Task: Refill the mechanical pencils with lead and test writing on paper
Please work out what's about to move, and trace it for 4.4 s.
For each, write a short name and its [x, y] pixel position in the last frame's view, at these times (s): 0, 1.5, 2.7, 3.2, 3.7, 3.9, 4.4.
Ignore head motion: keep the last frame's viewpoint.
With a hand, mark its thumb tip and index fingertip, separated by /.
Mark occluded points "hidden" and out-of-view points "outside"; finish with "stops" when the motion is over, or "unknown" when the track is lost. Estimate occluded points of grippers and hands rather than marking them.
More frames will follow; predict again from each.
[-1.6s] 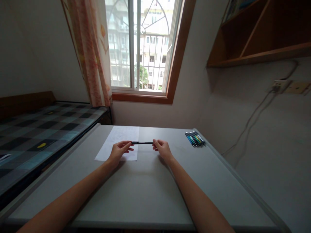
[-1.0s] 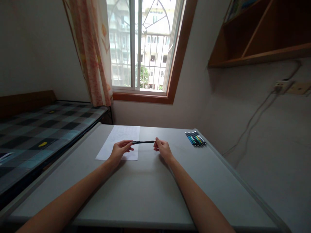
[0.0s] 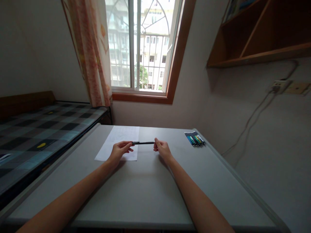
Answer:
right hand: [155, 138]/[154, 148] [152, 142]/[151, 148] [153, 140]/[152, 144] stops

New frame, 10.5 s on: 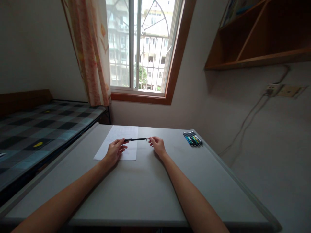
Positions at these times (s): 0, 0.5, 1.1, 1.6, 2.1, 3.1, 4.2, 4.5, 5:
left hand: [125, 140]/[125, 142] [126, 140]/[125, 142] [126, 140]/[125, 142] [129, 142]/[129, 140] [132, 146]/[131, 143] [129, 143]/[129, 141] stops

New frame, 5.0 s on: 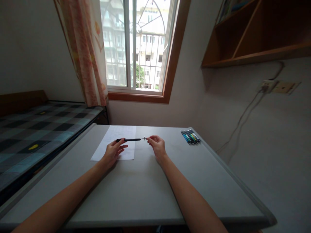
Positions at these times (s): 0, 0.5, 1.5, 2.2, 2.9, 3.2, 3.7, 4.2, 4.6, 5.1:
right hand: [148, 139]/[150, 138] [148, 139]/[149, 138] [149, 136]/[149, 138] [150, 135]/[150, 137] [150, 137]/[150, 136] [150, 134]/[148, 133] [149, 136]/[145, 133] [149, 138]/[146, 137] stops

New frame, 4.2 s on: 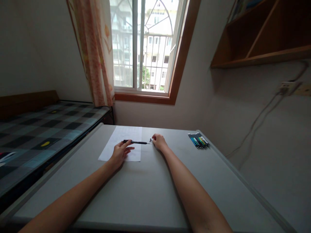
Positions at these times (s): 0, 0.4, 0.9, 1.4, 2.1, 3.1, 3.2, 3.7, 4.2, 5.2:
black mechanical pencil: [135, 142] [135, 142] [135, 143] [135, 142] [135, 142] [131, 139] stops
thin pencil lead tube: hidden hidden hidden hidden hidden [144, 139] [144, 139] [143, 138] [152, 134] [155, 138]
left hand: [131, 141]/[130, 141] [131, 141]/[131, 141] [131, 142]/[131, 141] [131, 141]/[131, 141] [131, 142]/[131, 141] [128, 139]/[126, 138] stops
right hand: [155, 140]/[152, 139] [149, 141]/[152, 139] [154, 140]/[153, 139] [154, 139]/[152, 139] [154, 140]/[152, 137] [145, 140]/[145, 137] [144, 141]/[144, 138] [148, 139]/[146, 140] [158, 136]/[157, 136] [160, 142]/[158, 142]

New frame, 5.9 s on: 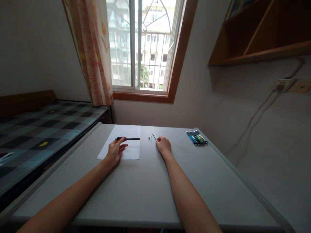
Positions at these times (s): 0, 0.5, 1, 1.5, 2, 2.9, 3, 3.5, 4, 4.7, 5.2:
black mechanical pencil: [129, 138] [129, 139] [129, 139] [128, 139] [124, 139] [124, 138] [125, 139] [123, 138] stops
left hand: [125, 138]/[124, 137] [125, 139]/[124, 138] [126, 139]/[125, 138] [124, 138]/[124, 137] [130, 140]/[132, 139] [130, 139]/[131, 139] [129, 140]/[131, 139] stops
right hand: [158, 141]/[157, 141] [156, 141]/[156, 142] [156, 136]/[155, 138] [138, 142]/[140, 142] [137, 142]/[139, 145] [136, 145]/[136, 146] [136, 144]/[136, 145] [138, 143]/[136, 143] [158, 138]/[158, 139] [158, 141]/[158, 141] [158, 141]/[156, 141]

